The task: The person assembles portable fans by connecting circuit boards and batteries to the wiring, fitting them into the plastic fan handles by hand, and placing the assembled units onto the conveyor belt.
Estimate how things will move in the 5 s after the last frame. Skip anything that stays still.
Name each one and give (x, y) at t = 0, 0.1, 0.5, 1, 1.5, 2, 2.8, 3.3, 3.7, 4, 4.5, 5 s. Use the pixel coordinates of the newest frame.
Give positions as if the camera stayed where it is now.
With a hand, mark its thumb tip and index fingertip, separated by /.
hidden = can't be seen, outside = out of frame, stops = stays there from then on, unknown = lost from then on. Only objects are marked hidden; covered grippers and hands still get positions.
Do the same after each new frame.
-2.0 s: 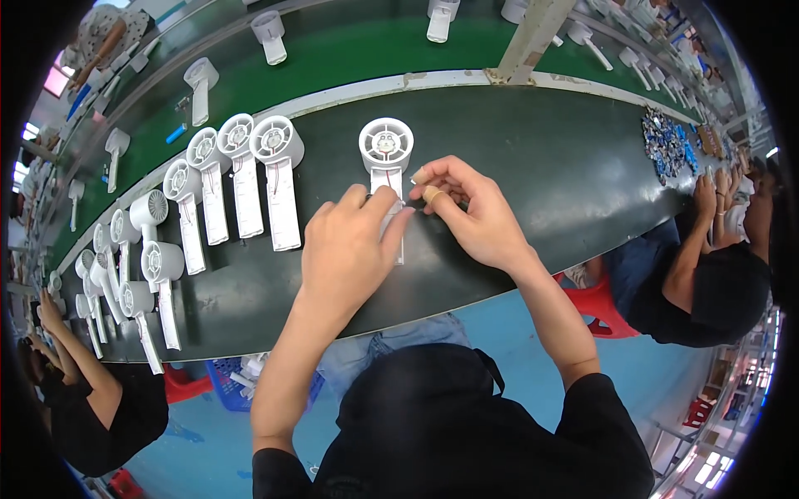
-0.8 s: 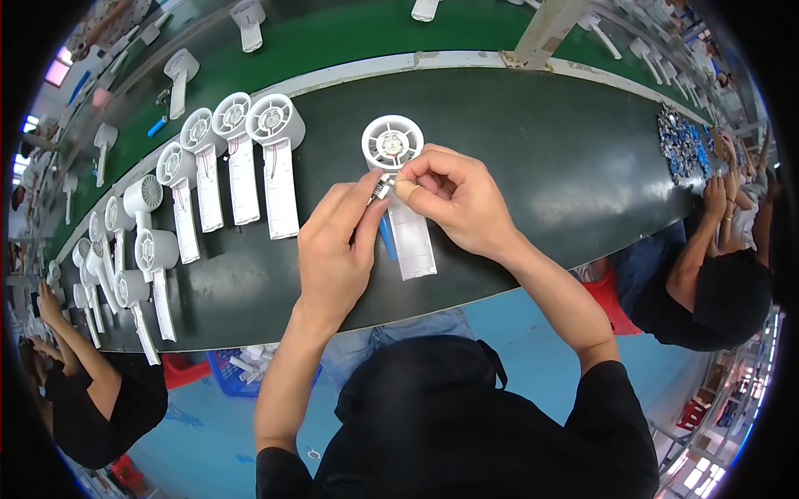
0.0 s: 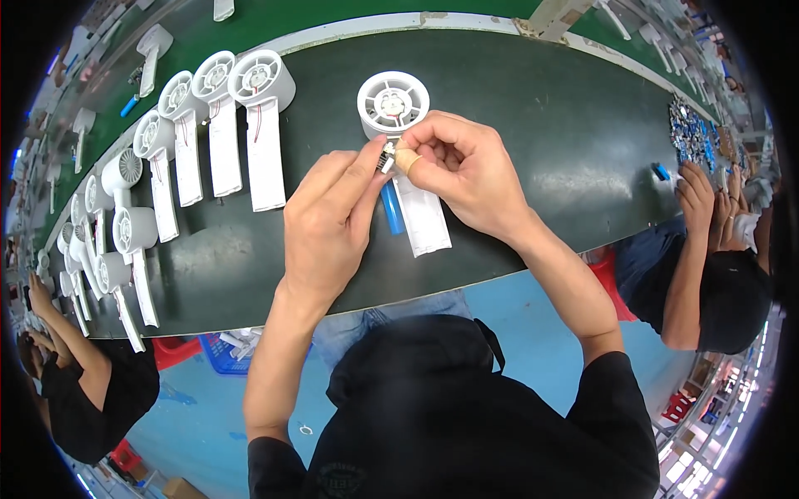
white fan housing: (401, 147) (401, 147) (403, 149) (401, 146) (403, 148) outside outside stops
white fan housing: (223, 7) (223, 7) (223, 7) (223, 7) (223, 7) (223, 7) (223, 7) (185, 6) hidden (398, 96) (418, 123) (418, 123)
blue battery with circuit board: (390, 193) (390, 193) (389, 198) (384, 200) (389, 200) (266, 78) (174, 33) stops
blue battery with circuit board: (660, 172) (660, 172) (660, 172) (660, 172) (660, 172) (660, 172) (660, 172) (650, 170) (649, 147) (564, 220) (454, 243) (411, 227)
left hand: (381, 177)/(384, 141) (378, 179)/(381, 144) (380, 187)/(381, 153) (376, 187)/(384, 155) (378, 183)/(381, 152) (263, 17)/(277, 27) (161, 49)/(156, 56) (188, 31)/(193, 38) (167, 70)/(178, 84) (385, 189)/(382, 203) (439, 255)/(433, 204) (396, 178)/(395, 153)
right hand: (401, 161)/(408, 161) (400, 161)/(408, 155) (406, 163)/(407, 154) (409, 162)/(407, 152) (400, 168)/(401, 152) (345, 21)/outside (356, 8)/outside (656, 157)/(666, 150) (649, 136)/(660, 119) (590, 159)/(561, 121) (442, 205)/(441, 161) (459, 135)/(451, 119)

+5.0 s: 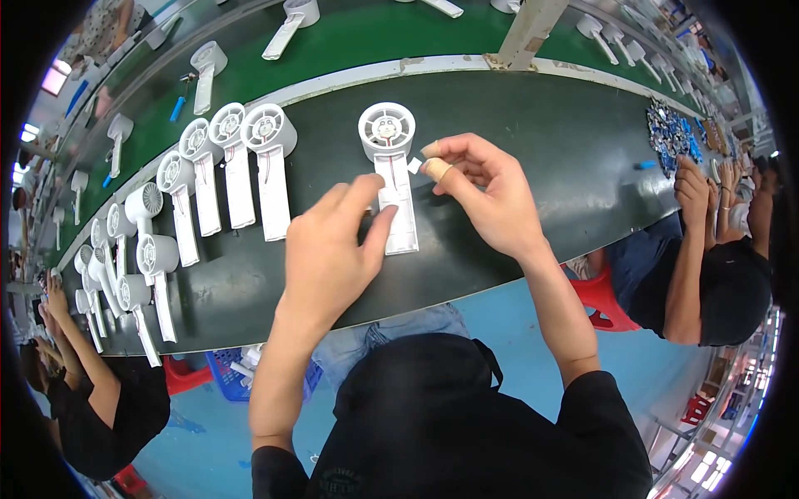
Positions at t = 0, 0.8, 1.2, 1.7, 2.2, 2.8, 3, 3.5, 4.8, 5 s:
white fan housing: (391, 165) (391, 165) (395, 167) (395, 168) (394, 170) (386, 181) (384, 183) (380, 181) (241, 46) (241, 46)
white fan housing: (291, 25) (291, 25) (291, 25) (291, 25) (291, 25) hidden hidden hidden (215, 56) (204, 40)
blue battery with circuit board: (391, 246) (349, 235) (372, 225) (370, 217) (370, 218) (368, 220) (368, 220) (366, 221) (210, 81) (210, 81)
left hand: (383, 209)/(380, 188) (365, 166)/(369, 177) (357, 185)/(364, 165) (368, 198)/(369, 166) (367, 203)/(372, 170) (367, 202)/(375, 170) (366, 200)/(374, 172) (364, 202)/(376, 174) (209, 86)/(197, 83) (198, 72)/(190, 79)
right hand: (433, 169)/(427, 156) (392, 182)/(389, 169) (391, 177)/(392, 166) (387, 183)/(392, 173) (389, 184)/(390, 175) (395, 181)/(397, 175) (395, 181)/(395, 176) (391, 185)/(394, 176) (310, 69)/(324, 46) (469, 93)/(473, 91)

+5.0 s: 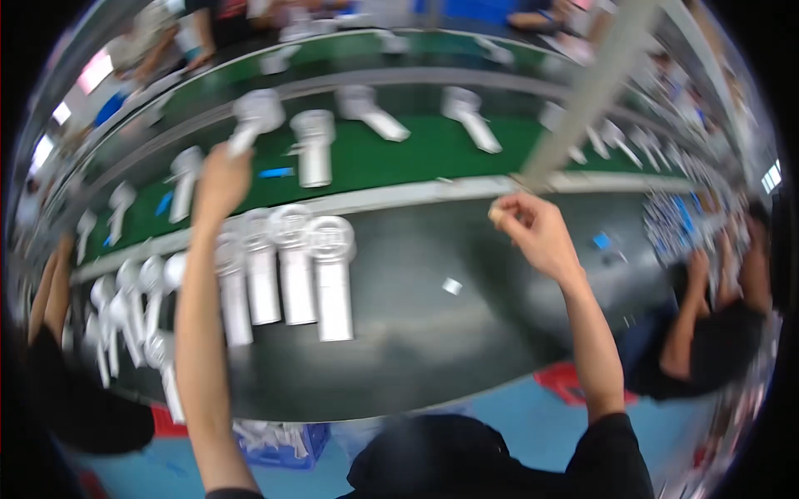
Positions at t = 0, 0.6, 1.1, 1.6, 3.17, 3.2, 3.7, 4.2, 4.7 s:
white fan housing: (253, 119) (414, 268) (429, 278) (429, 278) (427, 289) (427, 289) (426, 289) (423, 290) (320, 136)
blue battery with circuit board: (604, 245) (601, 240) (436, 327) hidden (409, 334) stops
left hand: (245, 151)/(235, 154) (423, 315)/(394, 306) (418, 326)/(429, 302) (418, 305)/(411, 302) (405, 309)/(406, 281) (405, 309)/(407, 280) (401, 313)/(410, 288) stops
right hand: (496, 216)/(497, 211) (605, 250)/(615, 232) (458, 340)/(447, 286) (439, 291)/(431, 278) (418, 297)/(423, 289) (418, 297)/(423, 289) (423, 299)/(426, 295) (424, 299)/(424, 296) (431, 300)/(435, 274)

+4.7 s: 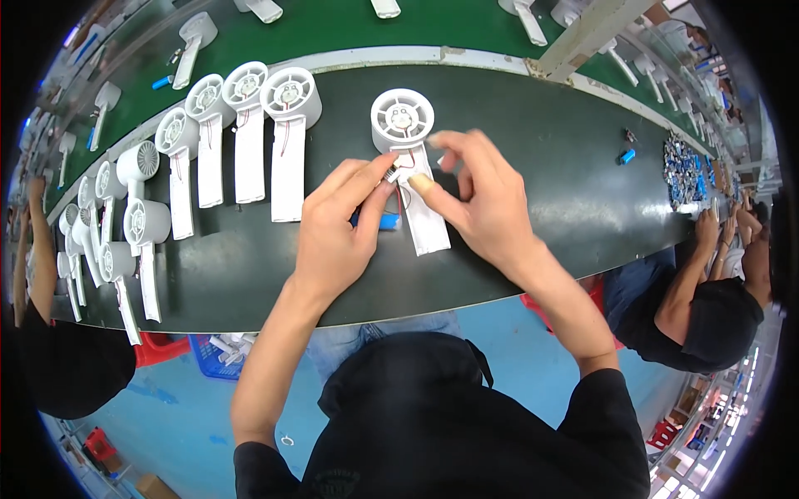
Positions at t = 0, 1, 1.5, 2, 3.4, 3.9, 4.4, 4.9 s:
white fan housing: (262, 7) (262, 7) (273, 16) (432, 153) (432, 153) (442, 161) (440, 165) (436, 167)
blue battery with circuit board: (388, 210) (165, 74) stops
blue battery with circuit board: (627, 151) (627, 151) (627, 151) (602, 123) hidden (373, 200) (381, 207) (403, 182)
left hand: (386, 187)/(394, 159) (260, 13)/(248, 23) (235, 81)/(234, 102) (394, 197)/(377, 218) (383, 183)/(392, 165) (395, 190)/(389, 151) (397, 190)/(402, 157) (393, 196)/(403, 168)
right hand: (422, 180)/(430, 144) (352, 20)/(363, 9) (640, 153)/(653, 151) (630, 130)/(624, 117) (413, 177)/(409, 160) (417, 183)/(423, 169) stops

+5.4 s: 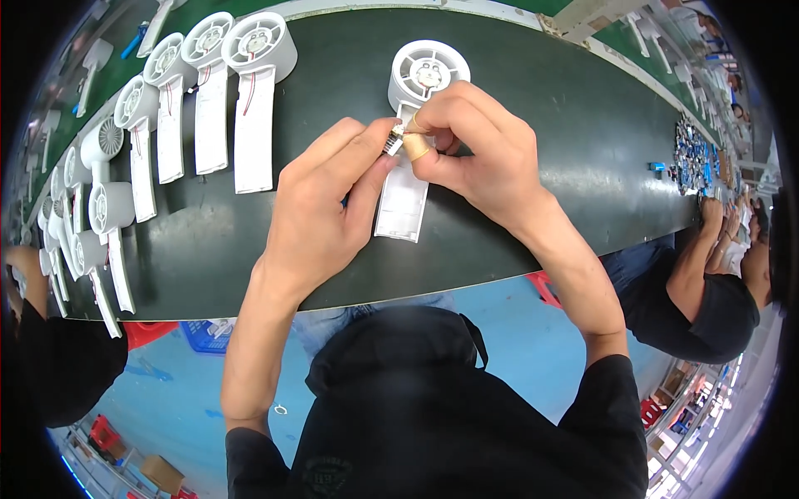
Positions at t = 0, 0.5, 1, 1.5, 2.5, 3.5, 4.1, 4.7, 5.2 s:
white fan housing: (417, 127) (416, 139) (400, 94) outside (132, 23) stops
white fan housing: outside outside outside outside (366, 80) (416, 98) (416, 98) (416, 107) (417, 107)
blue battery with circuit board: (392, 143) (397, 156) (378, 109) (230, 13) (107, 74) stops
blue battery with circuit board: (659, 167) (659, 167) (659, 167) (659, 167) (645, 162) (337, 155) (358, 144) (376, 136) (389, 134)
left hand: (383, 163)/(393, 128) (380, 169)/(395, 136) (383, 121)/(390, 105) outside (345, 131)/(336, 148) (374, 133)/(389, 129) (374, 129)/(377, 122) (372, 135)/(375, 100) (377, 141)/(394, 103)
right hand: (417, 139)/(422, 128) (420, 147)/(418, 141) (422, 168)/(442, 103) outside (661, 172)/(666, 167) (464, 115)/(447, 98) (413, 129)/(403, 110) (409, 130)/(418, 123) (412, 125)/(420, 117)

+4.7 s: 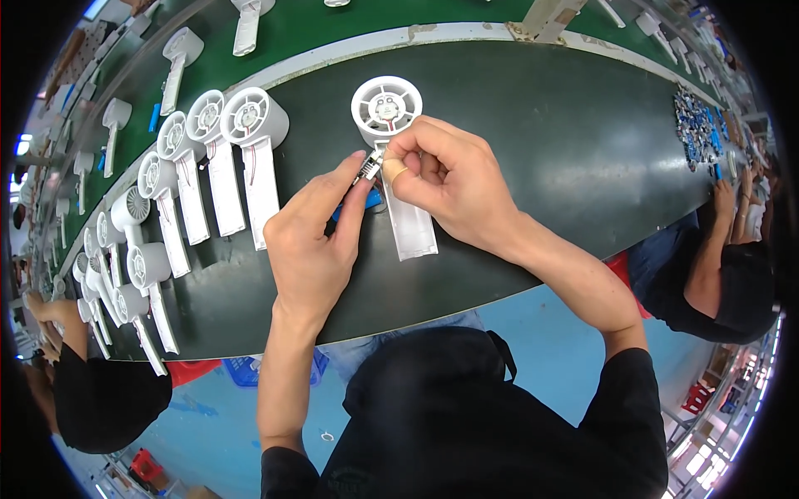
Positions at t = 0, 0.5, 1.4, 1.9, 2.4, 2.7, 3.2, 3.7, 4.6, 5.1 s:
white fan housing: (393, 155) (396, 153) (386, 149) (253, 1) (234, 34) stops
white fan housing: (250, 19) (250, 19) (250, 19) (250, 19) (250, 19) (130, 27) (308, 146) (132, 360) hidden hidden
white fan housing: outside outside outside outside outside outside (454, 13) (307, 123) (300, 124) (300, 124)
white fan housing: outside outside outside outside outside outside outside outside outside (507, 115)
blue battery with circuit board: (366, 185) (375, 182) (368, 168) (224, 54) (216, 81) stops
left hand: (361, 185)/(357, 155) (366, 190)/(372, 156) (363, 185)/(365, 154) (199, 27)/(212, 24) (194, 70)/(196, 78) (160, 58)/(170, 72) (310, 213)/(309, 223) (187, 382)/(195, 369) (294, 329)/(299, 332) (318, 359)/(324, 355)
right hand: (393, 176)/(399, 168) (395, 169)/(401, 161) (412, 191)/(424, 143) (245, 20)/outside (277, 40)/(292, 21) outside (508, 63)/(500, 71) (377, 149)/(372, 157) outside (513, 167)/(504, 155)

